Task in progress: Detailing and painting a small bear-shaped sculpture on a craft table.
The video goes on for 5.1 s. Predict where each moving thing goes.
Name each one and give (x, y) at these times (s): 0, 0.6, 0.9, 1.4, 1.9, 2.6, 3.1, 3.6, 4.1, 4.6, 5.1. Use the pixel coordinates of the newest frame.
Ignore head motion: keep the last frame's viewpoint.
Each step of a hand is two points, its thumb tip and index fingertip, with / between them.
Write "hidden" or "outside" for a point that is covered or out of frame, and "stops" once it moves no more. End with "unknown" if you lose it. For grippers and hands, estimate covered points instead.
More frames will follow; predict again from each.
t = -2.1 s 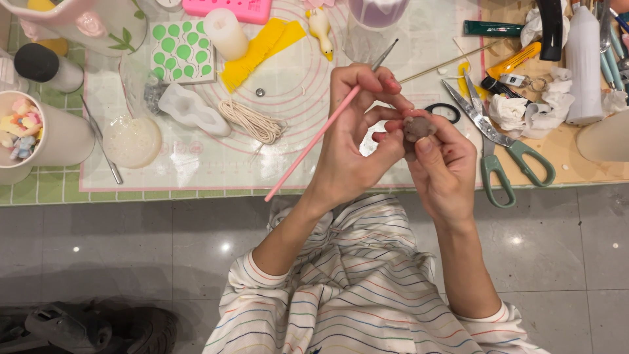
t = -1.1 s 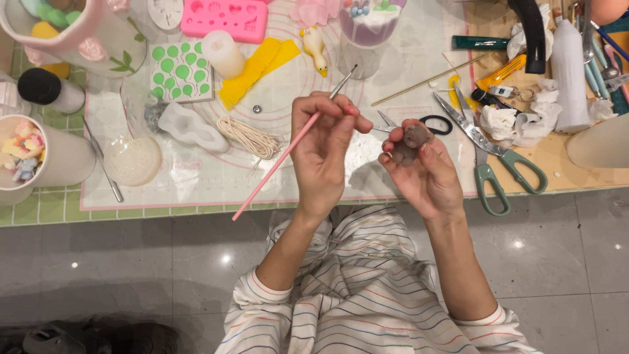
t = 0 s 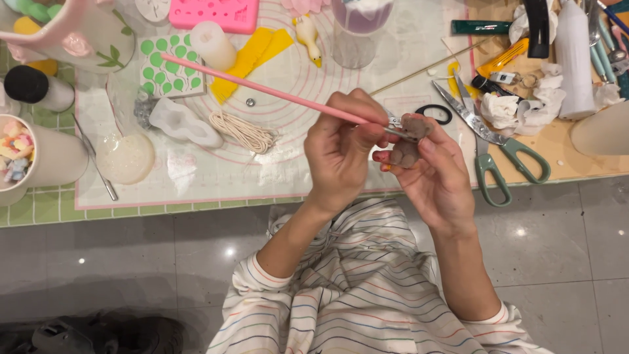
pink-handled fine paintbrush: (288, 97) (285, 134) (292, 136) (301, 137) (297, 139) (315, 152) (316, 152) (318, 151) (289, 181) (315, 191) (320, 190)
left hand: (377, 130)/(377, 126) (386, 143)/(385, 133) (388, 140)/(390, 134) (393, 140)/(394, 136) (392, 140)/(392, 136) (405, 146)/(399, 140) (406, 145)/(399, 139) (408, 144)/(399, 138) (382, 158)/(377, 141) (399, 152)/(388, 140) (402, 149)/(390, 139)
right hand: (427, 141)/(408, 118) (425, 145)/(406, 129) (424, 144)/(404, 124) (423, 144)/(403, 124) (423, 145)/(402, 125) (423, 146)/(403, 126) (423, 145)/(403, 125) (424, 144)/(403, 124) (421, 143)/(394, 122) stops

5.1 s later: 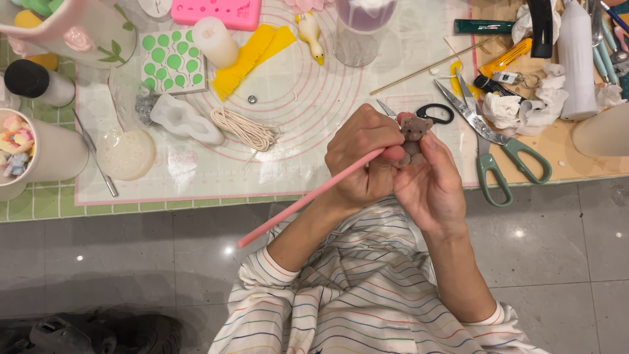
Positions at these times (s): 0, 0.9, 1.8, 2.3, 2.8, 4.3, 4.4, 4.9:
pink-handled fine paintbrush: (325, 186) (308, 173) (437, 103) (383, 147) (367, 153) (390, 148) stops
small brown bear sculpture: (412, 141) (412, 140) (527, 120) (510, 154) (477, 146) (476, 141) stops
left hand: (410, 145)/(398, 135) (398, 148)/(392, 133) (434, 93)/(466, 72) (499, 155)/(507, 137) (480, 144)/(476, 136) (486, 140)/(480, 130) stops
right hand: (430, 138)/(405, 117) (431, 138)/(407, 115) (546, 124)/(535, 95) (535, 161)/(514, 127) (500, 149)/(476, 122) (497, 143)/(473, 118) (496, 143)/(474, 118) (494, 145)/(473, 136)

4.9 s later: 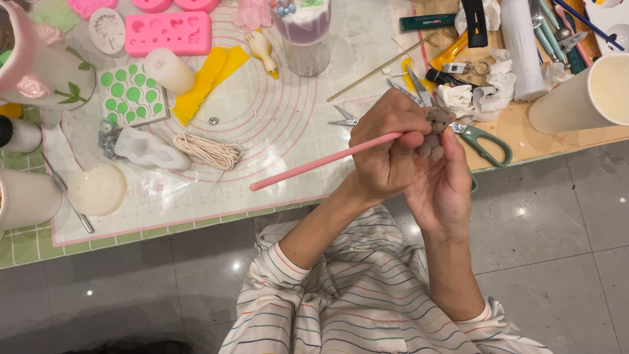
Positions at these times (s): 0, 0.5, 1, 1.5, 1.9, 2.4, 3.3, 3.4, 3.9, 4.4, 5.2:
pink-handled fine paintbrush: (342, 154) (342, 154) (343, 159) (343, 155) (345, 156) (280, 110) (336, 158) (331, 159) (332, 160) (338, 158) (342, 157)
small brown bear sculpture: (434, 133) (435, 133) (435, 133) (435, 133) (436, 133) (423, 111) (428, 120) (427, 122) stops
left hand: (427, 131)/(423, 124) (426, 134)/(423, 126) (426, 135)/(424, 126) (426, 133)/(423, 125) (424, 132)/(424, 125) (341, 103)/(360, 100) (417, 128)/(417, 116) (416, 128)/(416, 117) (414, 132)/(414, 121) (417, 132)/(415, 123) (420, 134)/(418, 125)
right hand: (453, 134)/(432, 129) (454, 133)/(429, 112) (454, 133)/(429, 111) (454, 133)/(430, 111) (455, 132)/(431, 111) (442, 112)/(424, 84) (443, 122)/(428, 103) (442, 123)/(428, 104) (439, 127)/(423, 111) (439, 128)/(423, 111) (442, 129)/(425, 121)

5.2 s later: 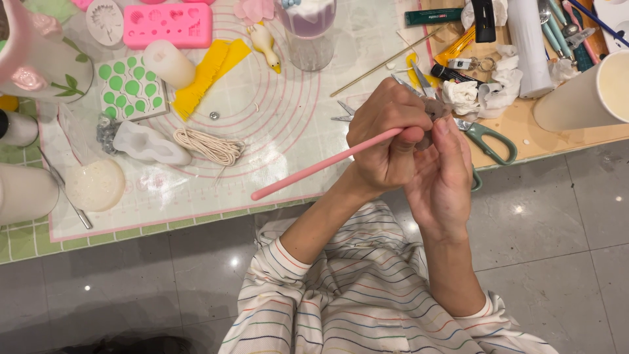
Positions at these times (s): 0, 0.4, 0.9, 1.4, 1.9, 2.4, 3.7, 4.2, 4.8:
pink-handled fine paintbrush: (344, 154) (340, 156) (337, 156) (313, 153) (374, 111) (408, 72) (393, 68) (396, 69) (397, 76)
small brown bear sculpture: (431, 122) (432, 122) (433, 123) (431, 119) (482, 85) (491, 81) (462, 77) (458, 76) (468, 89)
left hand: (427, 131)/(423, 121) (424, 130)/(423, 121) (425, 129)/(423, 121) (406, 134)/(415, 119) (388, 87)/(400, 73) (397, 63)/(413, 43) (385, 61)/(403, 24) (391, 63)/(411, 20) (394, 63)/(415, 21)
right hand: (446, 125)/(429, 116) (448, 126)/(433, 115) (451, 125)/(435, 115) (454, 120)/(435, 93) (500, 84)/(482, 59) (509, 82)/(485, 60) (477, 78)/(462, 56) (471, 79)/(458, 55) (480, 95)/(462, 75)

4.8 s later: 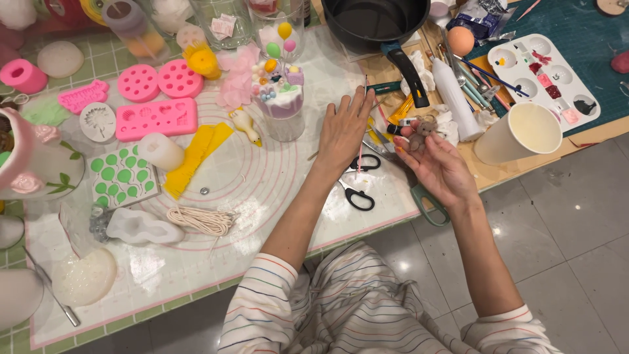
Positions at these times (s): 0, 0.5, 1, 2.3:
pink-handled fine paintbrush: (362, 130) (364, 125) (363, 131) (363, 157)
small brown bear sculpture: (421, 135) (424, 147) (435, 138) (455, 145)
left hand: (356, 120)/(368, 87) (368, 115)/(374, 88) (394, 112)/(395, 108) (414, 128)/(419, 121)
right hand: (431, 138)/(414, 124) (436, 149)/(418, 131) (449, 139)/(429, 122) (454, 150)/(459, 125)

